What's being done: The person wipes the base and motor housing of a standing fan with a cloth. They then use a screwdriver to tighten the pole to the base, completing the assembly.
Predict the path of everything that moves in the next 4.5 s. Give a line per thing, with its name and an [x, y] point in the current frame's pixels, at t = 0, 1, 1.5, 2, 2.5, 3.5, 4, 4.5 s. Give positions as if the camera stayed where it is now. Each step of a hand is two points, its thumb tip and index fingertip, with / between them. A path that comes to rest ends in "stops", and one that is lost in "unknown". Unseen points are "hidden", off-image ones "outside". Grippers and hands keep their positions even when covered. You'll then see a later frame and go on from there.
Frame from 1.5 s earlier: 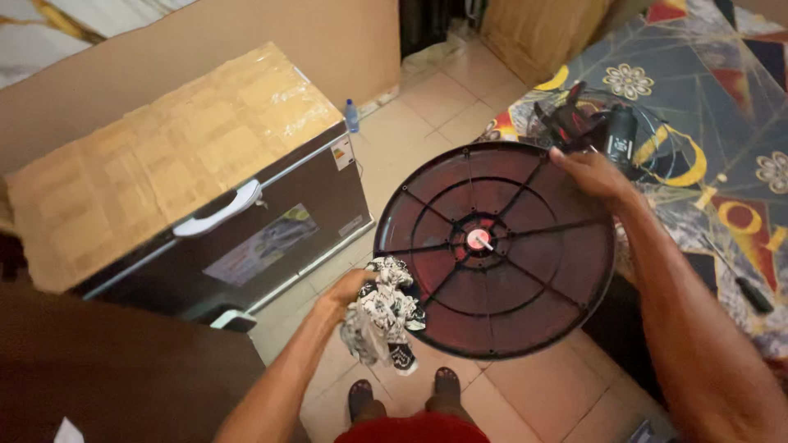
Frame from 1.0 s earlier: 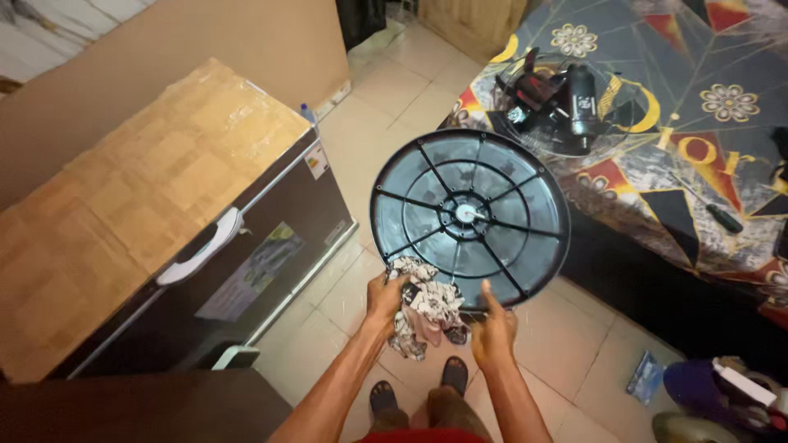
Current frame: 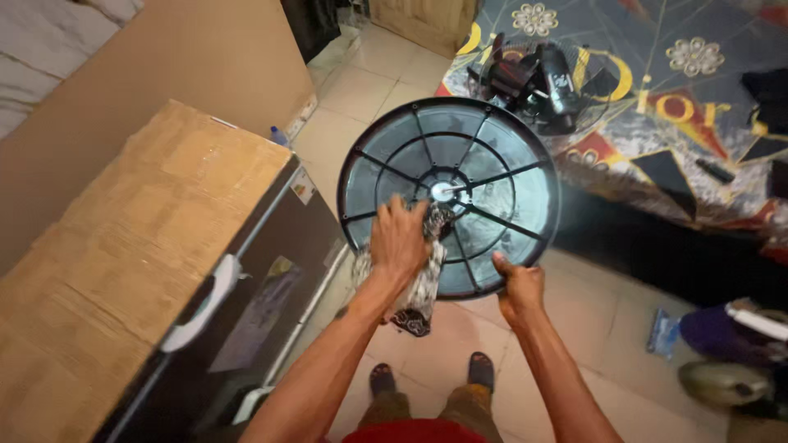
black round fan base with pole: [447, 197] [438, 168] [402, 153] [395, 103] [366, 21] outside outside outside
black and white patterned cloth: [406, 273] [358, 194] [314, 183] [315, 127] [322, 55] outside outside outside
left hand: [430, 240]/[429, 210] [390, 178]/[395, 147] [345, 179]/[346, 160] [339, 135]/[354, 109] [306, 51]/[305, 26] outside outside outside
right hand: [496, 256]/[505, 243] [474, 228]/[485, 217] [432, 215]/[443, 206] [426, 153]/[434, 147] [413, 53]/[420, 46] outside outside outside

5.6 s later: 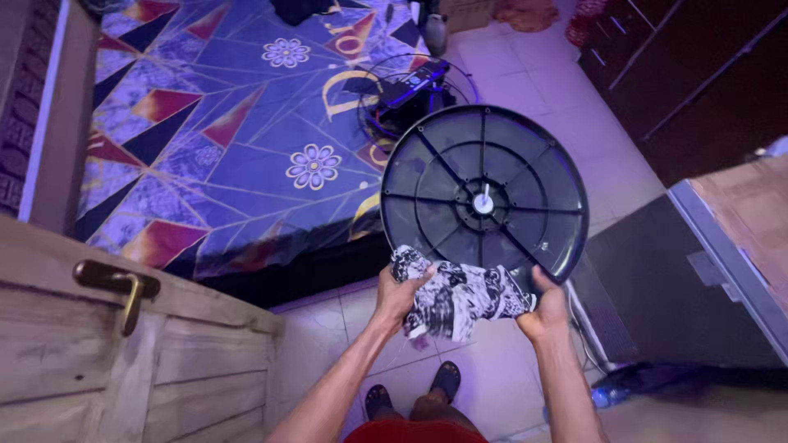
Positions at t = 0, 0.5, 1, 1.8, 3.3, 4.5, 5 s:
black round fan base with pole: [484, 207] [512, 243] [533, 232] [537, 202] [617, 51] outside outside
black and white patterned cloth: [453, 295] [428, 217] [453, 234] [448, 196] [564, 43] outside outside
left hand: [432, 272]/[427, 268] [424, 181]/[435, 173] [470, 257]/[476, 240] [476, 222]/[481, 209] [588, 57]/[589, 40] outside outside
right hand: [533, 269]/[518, 265] [564, 296]/[560, 287] [587, 291]/[592, 281] [573, 269]/[583, 265] [671, 86]/[670, 88] outside/[665, 8] outside

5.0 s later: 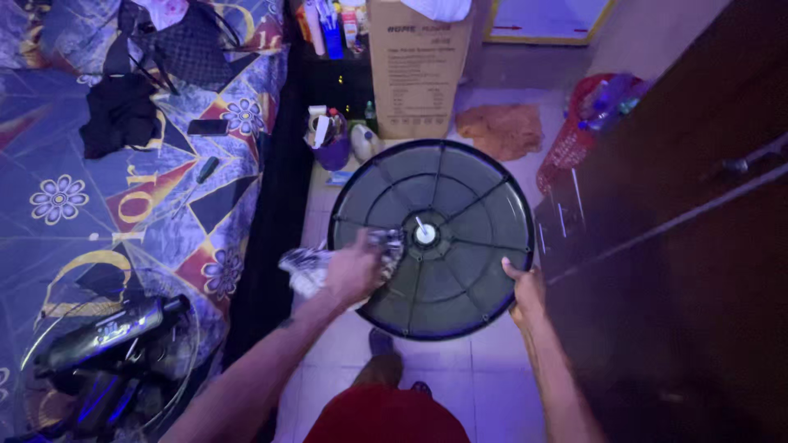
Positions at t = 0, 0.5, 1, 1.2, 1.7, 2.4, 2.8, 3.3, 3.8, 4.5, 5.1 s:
black round fan base with pole: [431, 237] [455, 157] [385, 128] [365, 153] [361, 234] [341, 221] [359, 217] [388, 207] [396, 182] [415, 144] [381, 133]
black and white patterned cloth: [345, 265] [366, 201] [424, 204] [429, 219] [430, 309] [424, 223] [463, 215] [479, 171] [488, 143] [497, 134] [495, 113]
left hand: [368, 268]/[371, 254] [374, 181]/[378, 181] [406, 190]/[401, 191] [407, 210]/[404, 213] [406, 248]/[374, 239] [392, 202]/[375, 221] [417, 179]/[407, 204] [458, 167]/[448, 174] [450, 137]/[440, 142] [478, 130]/[458, 129] [485, 128]/[470, 146]
right hand: [504, 262]/[503, 260] [533, 145]/[525, 145] [442, 143]/[436, 136] [422, 159]/[414, 149] [400, 196]/[390, 188] [365, 168]/[354, 168] [372, 156]/[363, 161] [378, 153]/[368, 162] [368, 132]/[358, 144] [388, 99]/[376, 109] [324, 119]/[317, 136]

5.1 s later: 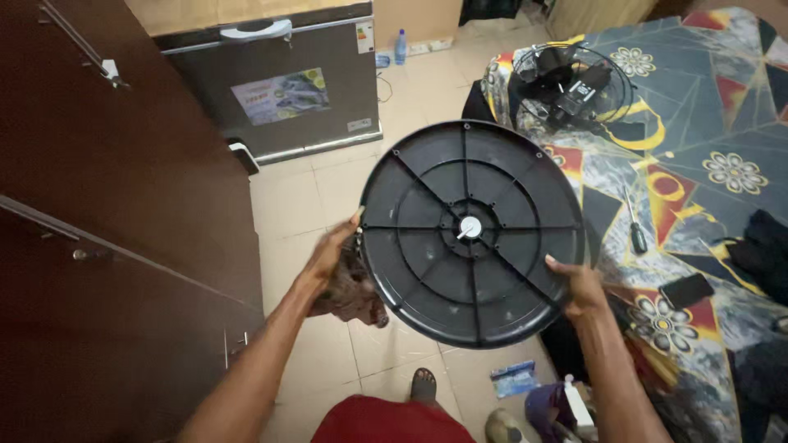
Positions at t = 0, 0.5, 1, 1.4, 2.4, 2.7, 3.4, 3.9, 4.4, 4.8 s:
black round fan base with pole: [472, 233] [418, 189] [428, 196] [412, 200] [422, 162] [406, 167] [406, 188] [400, 188] [393, 135] [384, 130]
black and white patterned cloth: [348, 290] [386, 282] [365, 234] [381, 223] [384, 234] [401, 230] [414, 253] [515, 218] [421, 149] [377, 107]
left hand: [358, 218]/[370, 237] [378, 241]/[387, 242] [387, 177]/[377, 151] [410, 205]/[407, 168] [408, 161]/[414, 166] [404, 171]/[408, 173] [368, 184]/[385, 186] [378, 203]/[389, 201] [358, 156]/[366, 148] [349, 150]/[355, 146]
right hand: [549, 260]/[547, 252] [507, 218]/[485, 206] [473, 229]/[473, 228] [470, 235]/[467, 231] [448, 206]/[458, 194] [407, 213]/[411, 174] [424, 251]/[425, 238] [506, 247]/[529, 221] [434, 173]/[427, 140] [371, 134]/[369, 98]

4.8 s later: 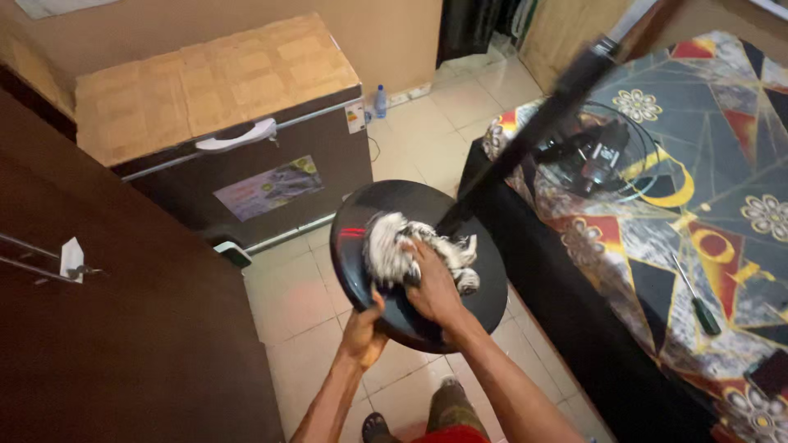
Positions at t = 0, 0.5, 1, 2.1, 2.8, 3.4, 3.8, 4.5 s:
black round fan base with pole: [419, 266] [420, 247] [402, 225] [402, 260] [452, 304] [418, 324] [426, 329] [400, 322]
black and white patterned cloth: [412, 252] [375, 174] [333, 108] [494, 156] [430, 214] [491, 161] [451, 181] [415, 256]
left hand: [382, 299]/[385, 289] [392, 243]/[389, 227] [361, 210]/[360, 188] [352, 257]/[357, 251] [390, 192]/[364, 165] [475, 229]/[477, 193] [447, 250]/[449, 234] [420, 285]/[417, 273]
right hand: [410, 285]/[402, 243] [383, 195]/[373, 164] [342, 129]/[340, 101] [520, 143]/[514, 134] [433, 214]/[444, 197] [487, 180]/[497, 164] [457, 188]/[456, 166] [425, 260]/[424, 243]

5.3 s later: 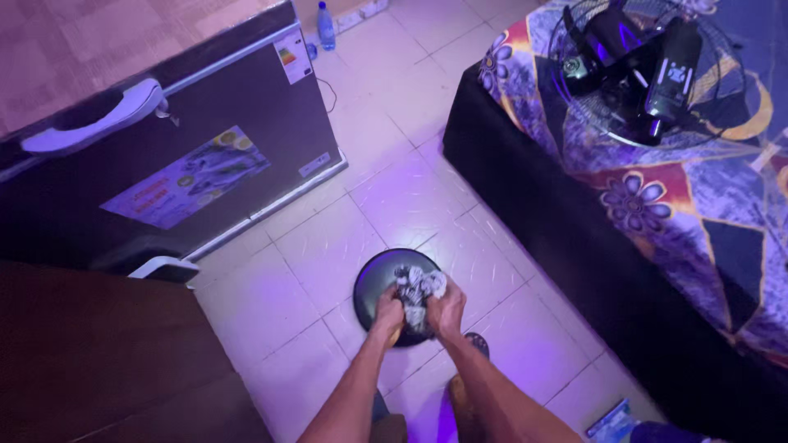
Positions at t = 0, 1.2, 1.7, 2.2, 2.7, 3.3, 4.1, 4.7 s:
black round fan base with pole: [399, 297] [392, 276] [392, 276] [392, 276] [392, 276] [392, 276] [392, 276] hidden
black and white patterned cloth: [417, 293] [682, 262] [703, 161] [648, 141] [667, 133] [742, 137] [661, 222] hidden
black fan motor and control housing: [674, 71] [674, 71] [674, 71] [669, 73] [668, 71] [738, 61] [687, 100] [725, 56]
round wire fan grille: [646, 71] [646, 71] [646, 71] [646, 71] [646, 71] [671, 85] [598, 172] [626, 125]
left hand: [402, 300]/[412, 283] [669, 257]/[667, 262] [669, 129]/[654, 143] [635, 108]/[595, 124] [641, 112]/[611, 128] [691, 110]/[689, 112] [649, 139]/[642, 122] [687, 91]/[683, 85]
right hand: [435, 296]/[433, 274] [695, 240]/[671, 236] [729, 141]/[730, 138] [664, 121]/[651, 133] [677, 115]/[661, 121] [773, 123]/[755, 125] [641, 174]/[657, 170] [621, 192]/[628, 197]

